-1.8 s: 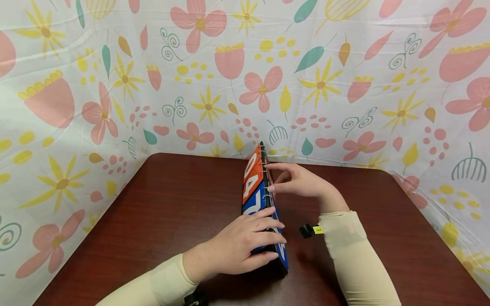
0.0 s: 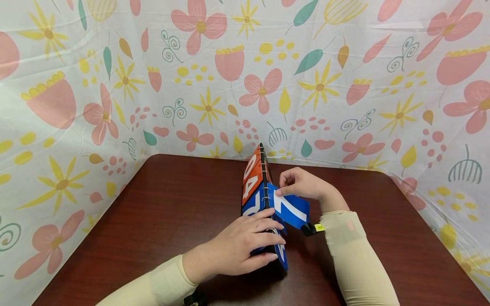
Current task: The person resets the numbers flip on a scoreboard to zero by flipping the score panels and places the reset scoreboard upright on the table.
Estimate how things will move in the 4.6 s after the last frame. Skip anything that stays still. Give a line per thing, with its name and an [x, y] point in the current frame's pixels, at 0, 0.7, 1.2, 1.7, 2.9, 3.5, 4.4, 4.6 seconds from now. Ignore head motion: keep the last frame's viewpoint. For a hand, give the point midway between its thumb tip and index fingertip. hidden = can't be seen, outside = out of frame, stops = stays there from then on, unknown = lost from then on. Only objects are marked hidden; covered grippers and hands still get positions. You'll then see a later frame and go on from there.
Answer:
right hand: [287, 193] [288, 193] [287, 193] [286, 195] [295, 189] [298, 188] [302, 185] [300, 185]

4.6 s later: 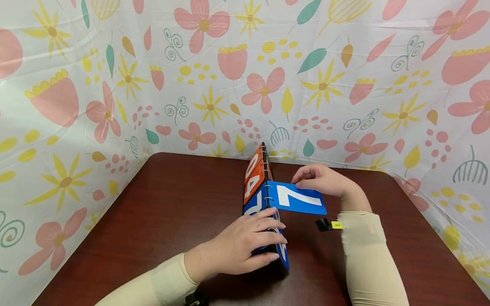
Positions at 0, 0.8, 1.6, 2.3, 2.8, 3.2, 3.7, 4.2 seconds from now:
right hand: [302, 184] [291, 185] [308, 166] [314, 155] [307, 161] [292, 170] [270, 173] [261, 181]

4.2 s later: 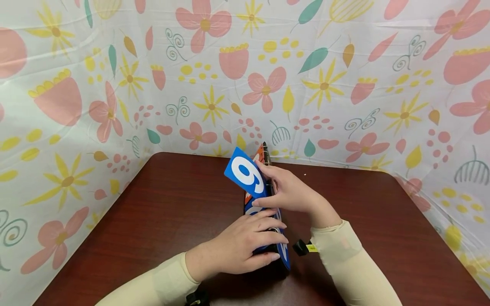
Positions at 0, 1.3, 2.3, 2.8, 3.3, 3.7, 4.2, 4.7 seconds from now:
right hand: [262, 181] [261, 197] [283, 186] [286, 201] [283, 197] [283, 185] [286, 184] [292, 184]

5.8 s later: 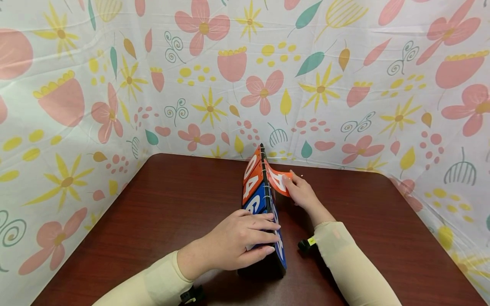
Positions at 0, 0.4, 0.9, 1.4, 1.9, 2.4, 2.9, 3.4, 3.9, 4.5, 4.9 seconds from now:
right hand: [294, 173] [296, 174] [296, 174] [313, 155] [287, 155] [272, 162] [268, 172] [274, 167] [279, 180] [290, 186] [291, 185]

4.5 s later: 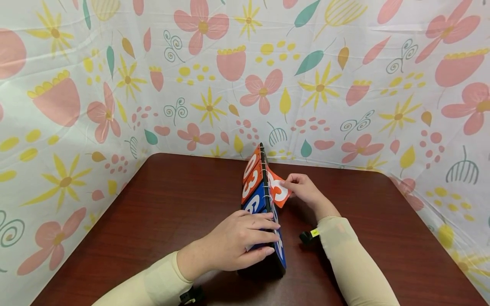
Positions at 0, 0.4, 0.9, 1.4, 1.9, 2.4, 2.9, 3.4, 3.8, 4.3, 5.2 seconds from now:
right hand: [290, 185] [291, 184] [292, 185] [293, 182] [294, 180] [298, 176] [296, 177] [296, 177] [295, 177] [291, 181] [290, 184]

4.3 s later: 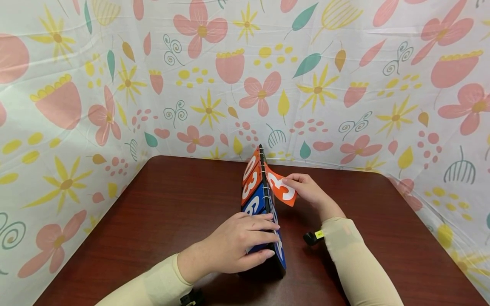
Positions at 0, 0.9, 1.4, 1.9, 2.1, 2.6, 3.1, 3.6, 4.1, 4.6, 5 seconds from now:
right hand: [290, 181] [289, 185] [302, 174] [313, 158] [312, 154] [286, 158] [271, 164] [266, 172] [264, 182] [277, 169] [277, 177]

